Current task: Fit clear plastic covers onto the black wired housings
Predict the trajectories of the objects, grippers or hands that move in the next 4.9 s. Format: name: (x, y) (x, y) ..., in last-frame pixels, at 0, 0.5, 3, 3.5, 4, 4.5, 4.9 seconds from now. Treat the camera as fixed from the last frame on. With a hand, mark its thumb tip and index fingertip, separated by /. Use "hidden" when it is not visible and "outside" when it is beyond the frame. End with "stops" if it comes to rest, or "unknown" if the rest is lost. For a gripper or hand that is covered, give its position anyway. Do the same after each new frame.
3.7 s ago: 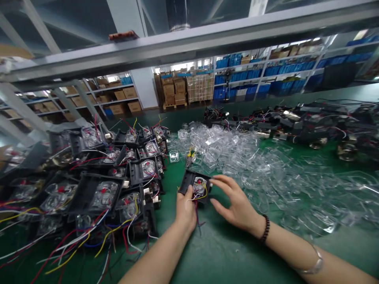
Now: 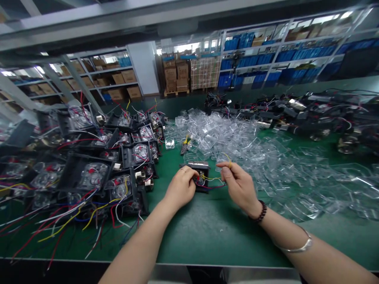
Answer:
left hand: (190, 181)/(199, 179) (201, 190)/(205, 174) (169, 163)/(178, 163) (201, 181)/(202, 177) (209, 206)/(212, 209) (201, 182)/(203, 186) (204, 184)/(202, 187)
right hand: (224, 169)/(216, 170) (229, 198)/(212, 197) (211, 182)/(206, 183) (209, 187)/(207, 189) (212, 188)/(201, 191) (201, 191)/(196, 186) (203, 189)/(199, 192)

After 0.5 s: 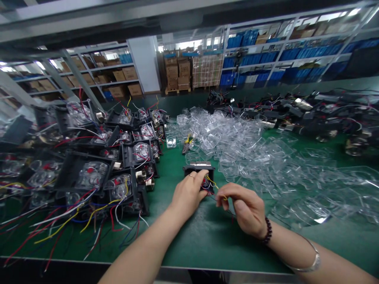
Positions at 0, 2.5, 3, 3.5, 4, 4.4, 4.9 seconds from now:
left hand: (203, 190)/(207, 174) (171, 163)/(181, 163) (203, 181)/(204, 177) (212, 207)/(214, 211) (204, 183)/(205, 187) (207, 185)/(204, 188) (205, 182)/(205, 185)
right hand: (235, 201)/(216, 199) (214, 183)/(209, 183) (212, 188)/(210, 190) (215, 189)/(203, 192) (204, 192)/(199, 187) (206, 190)/(202, 193) (207, 191)/(205, 193)

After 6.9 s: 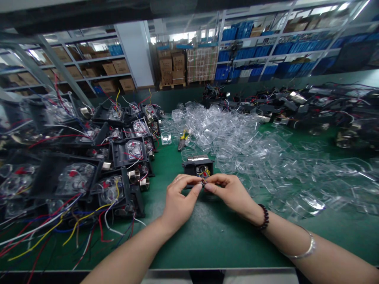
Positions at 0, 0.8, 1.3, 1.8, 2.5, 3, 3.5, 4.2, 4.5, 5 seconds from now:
left hand: (199, 185)/(202, 183) (205, 188)/(208, 182) (202, 184)/(204, 187) (202, 185)/(206, 191) (204, 186)/(206, 187) (201, 181)/(204, 188) (205, 181)/(201, 189) (200, 177)/(202, 186) (204, 185)/(201, 188) (204, 182)/(204, 185)
right hand: (203, 186)/(202, 186) (204, 187)/(204, 195) (202, 188)/(205, 199) (205, 188)/(208, 200) (205, 185)/(208, 197) (204, 188)/(203, 196) stops

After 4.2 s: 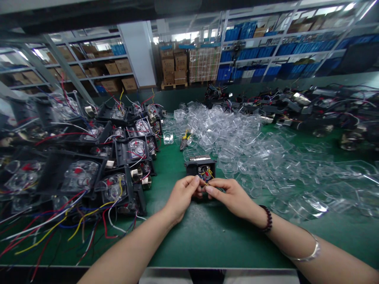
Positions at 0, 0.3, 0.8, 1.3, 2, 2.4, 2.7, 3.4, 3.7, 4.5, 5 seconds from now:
left hand: (203, 176)/(204, 185) (206, 185)/(203, 187) (206, 181)/(206, 184) (206, 180)/(205, 189) (201, 182)/(207, 180) (202, 186)/(208, 178) (204, 186)/(208, 176) (204, 183)/(208, 183) (201, 182)/(205, 187) (202, 182)/(207, 183) (202, 183)/(209, 183)
right hand: (204, 188)/(207, 200) (204, 187)/(208, 199) (205, 187)/(206, 198) (204, 188)/(204, 197) (208, 183)/(211, 197) (208, 182)/(211, 195) (208, 182)/(211, 195) (205, 185)/(211, 199) (205, 187)/(210, 201) (206, 189)/(203, 194) (206, 185)/(206, 193)

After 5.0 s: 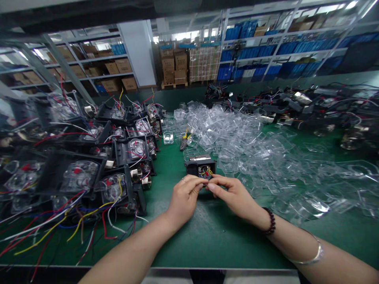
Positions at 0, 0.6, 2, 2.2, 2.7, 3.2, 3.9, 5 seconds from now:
clear plastic cover: (189, 154) (189, 154) (189, 154) (189, 154) (189, 152) (178, 154) (202, 182) (207, 187)
left hand: (202, 183)/(209, 183) (202, 183)/(203, 189) (207, 187)/(202, 187) (206, 187)/(201, 188) (189, 153)/(187, 145) (171, 149)/(171, 146) (214, 186)/(201, 176) (222, 197)/(212, 174)
right hand: (207, 185)/(206, 193) (208, 188)/(204, 191) (206, 187)/(200, 189) (205, 187)/(200, 191) (205, 183)/(202, 192) (205, 183)/(201, 192) (210, 181)/(204, 186) (212, 181)/(206, 182)

